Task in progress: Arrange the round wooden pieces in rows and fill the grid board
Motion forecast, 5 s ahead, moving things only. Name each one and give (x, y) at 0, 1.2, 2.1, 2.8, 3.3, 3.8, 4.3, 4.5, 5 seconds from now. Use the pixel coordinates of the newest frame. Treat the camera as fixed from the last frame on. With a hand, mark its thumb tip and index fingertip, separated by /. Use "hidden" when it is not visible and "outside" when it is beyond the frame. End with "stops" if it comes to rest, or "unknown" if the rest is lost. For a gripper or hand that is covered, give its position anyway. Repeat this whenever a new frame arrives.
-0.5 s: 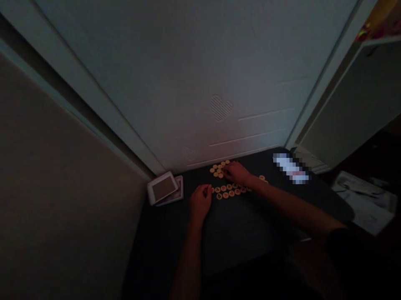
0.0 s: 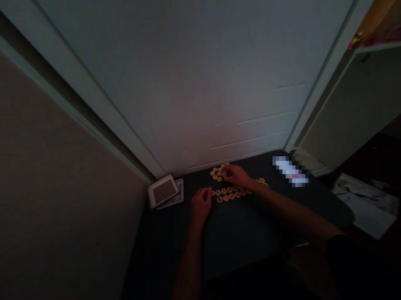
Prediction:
round wooden piece with red character: (224, 174) (232, 196) (203, 184) (213, 200) stops
round wooden piece with dark character: (235, 167) (235, 167) (235, 167) (235, 167) (235, 167) (235, 167) (234, 163) (234, 164) (232, 190)
left hand: (211, 190)/(212, 192) (230, 199)/(229, 197) (203, 186)/(204, 184) (212, 199)/(209, 199) (211, 195)/(211, 189) (210, 193)/(209, 188) (207, 191)/(206, 185) (206, 190)/(205, 185) (216, 193)/(216, 191)
right hand: (225, 177)/(222, 174) (234, 202)/(230, 193) (236, 200)/(231, 198) (237, 198)/(233, 198) (237, 199)/(232, 198) (241, 194)/(237, 191) (231, 168)/(235, 164) (233, 169)/(235, 165) (233, 193)/(229, 188)

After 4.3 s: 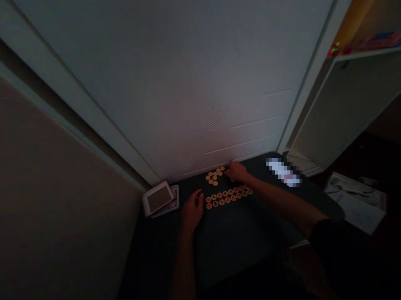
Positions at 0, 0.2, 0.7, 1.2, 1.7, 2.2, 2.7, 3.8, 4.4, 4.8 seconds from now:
round wooden piece with dark character: (229, 167) (229, 167) (228, 193) (229, 201) (229, 200) (204, 192) (203, 199) stops
round wooden piece with dark character: (207, 178) (207, 178) (207, 178) (207, 178) (207, 178) (207, 178) (207, 178) (204, 181) (200, 182) (225, 195)
left hand: (203, 196)/(202, 190) (202, 195)/(201, 190) (212, 198)/(212, 195) (228, 204)/(227, 205) (231, 205)/(227, 203) (206, 194)/(204, 192) (203, 198)/(202, 196) (197, 194)/(198, 193) (195, 194)/(199, 194) (212, 196)/(214, 199)
right hand: (226, 171)/(230, 167) (228, 172)/(230, 168) (228, 196)/(224, 192) (233, 204)/(228, 202) (234, 202)/(229, 199) (235, 201)/(231, 201) (235, 201)/(233, 205) (206, 186)/(204, 184) (204, 184)/(199, 184) (227, 199)/(222, 197)

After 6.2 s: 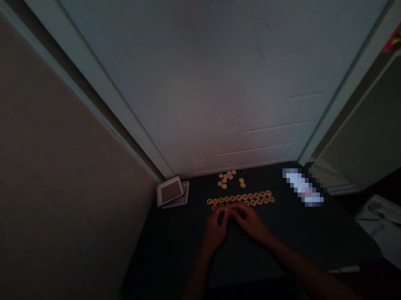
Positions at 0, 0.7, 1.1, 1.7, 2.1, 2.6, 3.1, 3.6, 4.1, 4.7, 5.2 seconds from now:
round wooden piece with dark character: (227, 210) (229, 213) (227, 213) (209, 208) stops
round wooden piece with red character: (230, 177) (230, 177) (230, 177) (230, 177) (230, 177) (230, 177) (230, 177) (232, 181) (235, 185) (236, 209) (234, 209)
left hand: (228, 213)/(230, 213) (226, 212)/(229, 211) (230, 214)/(228, 212) (209, 209)/(207, 210) (203, 208)/(203, 207) (207, 214)/(211, 201) (218, 193)/(220, 188) (233, 186)/(235, 182) (237, 185)/(236, 185) (237, 209)/(237, 206) (234, 207)/(235, 205)
right hand: (231, 213)/(228, 211) (230, 219)/(228, 212) (231, 219)/(227, 213) (232, 214)/(229, 211) (233, 213)/(229, 212) (233, 214)/(229, 213) (243, 204)/(240, 203) (251, 197)/(248, 195) (248, 200)/(245, 198) (239, 213)/(235, 204) (235, 215)/(232, 207)

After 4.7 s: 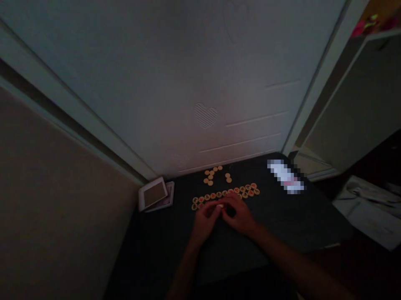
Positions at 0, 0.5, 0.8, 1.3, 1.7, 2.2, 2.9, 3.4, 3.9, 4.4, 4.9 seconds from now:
round wooden piece with red character: (221, 206) (219, 206) (218, 206) (214, 206) (188, 198) (190, 200) stops
left hand: (221, 207)/(222, 203) (218, 204)/(221, 202) (220, 207)/(219, 201) (212, 204)/(211, 202) (188, 197)/(189, 196) (190, 198)/(190, 198) (193, 200)/(195, 196) (193, 201)/(195, 197) (192, 205)/(194, 198) (189, 205)/(192, 197) (208, 187)/(212, 183)
right hand: (223, 210)/(219, 202) (220, 213)/(216, 205) (221, 213)/(215, 202) (221, 214)/(216, 206) (223, 211)/(216, 208) (223, 211)/(217, 208) (223, 210)/(217, 208) (224, 210)/(217, 207) (224, 210)/(217, 207) (224, 210)/(217, 207) (229, 201)/(225, 201)

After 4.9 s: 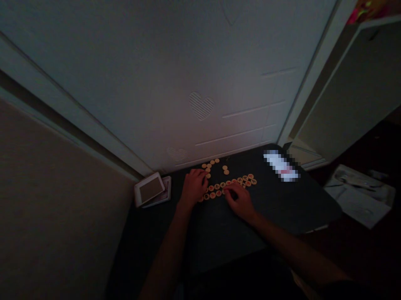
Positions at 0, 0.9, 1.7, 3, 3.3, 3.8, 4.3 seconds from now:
round wooden piece with dark character: (204, 173) (217, 185) (218, 196) (211, 194) (187, 196) (188, 202) (188, 203)
left hand: (206, 180)/(210, 175) (218, 188)/(216, 182) (220, 197)/(218, 195) (210, 196)/(210, 192) (187, 199)/(187, 195) (188, 203)/(187, 201) (189, 204)/(187, 200)
right hand: (227, 192)/(223, 191) (225, 192)/(222, 182) (219, 202)/(215, 194) (221, 199)/(214, 194) stops

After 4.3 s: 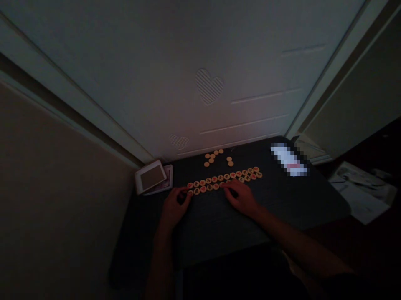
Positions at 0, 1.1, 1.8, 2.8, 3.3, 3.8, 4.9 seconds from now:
round wooden piece with red character: (207, 164) (206, 164) (219, 186) (224, 192) (222, 189) (219, 185) (185, 185)
left hand: (191, 194)/(189, 189) (208, 165)/(207, 162) (221, 190)/(221, 185) (226, 193)/(224, 191) (221, 186)/(223, 186) (218, 185)/(219, 183) (184, 184)/(184, 183)
right hand: (227, 190)/(220, 187) (228, 188)/(222, 185) (224, 191)/(223, 186) (224, 195)/(225, 194) (223, 194)/(219, 186) (224, 193)/(219, 183) (225, 192)/(219, 188)

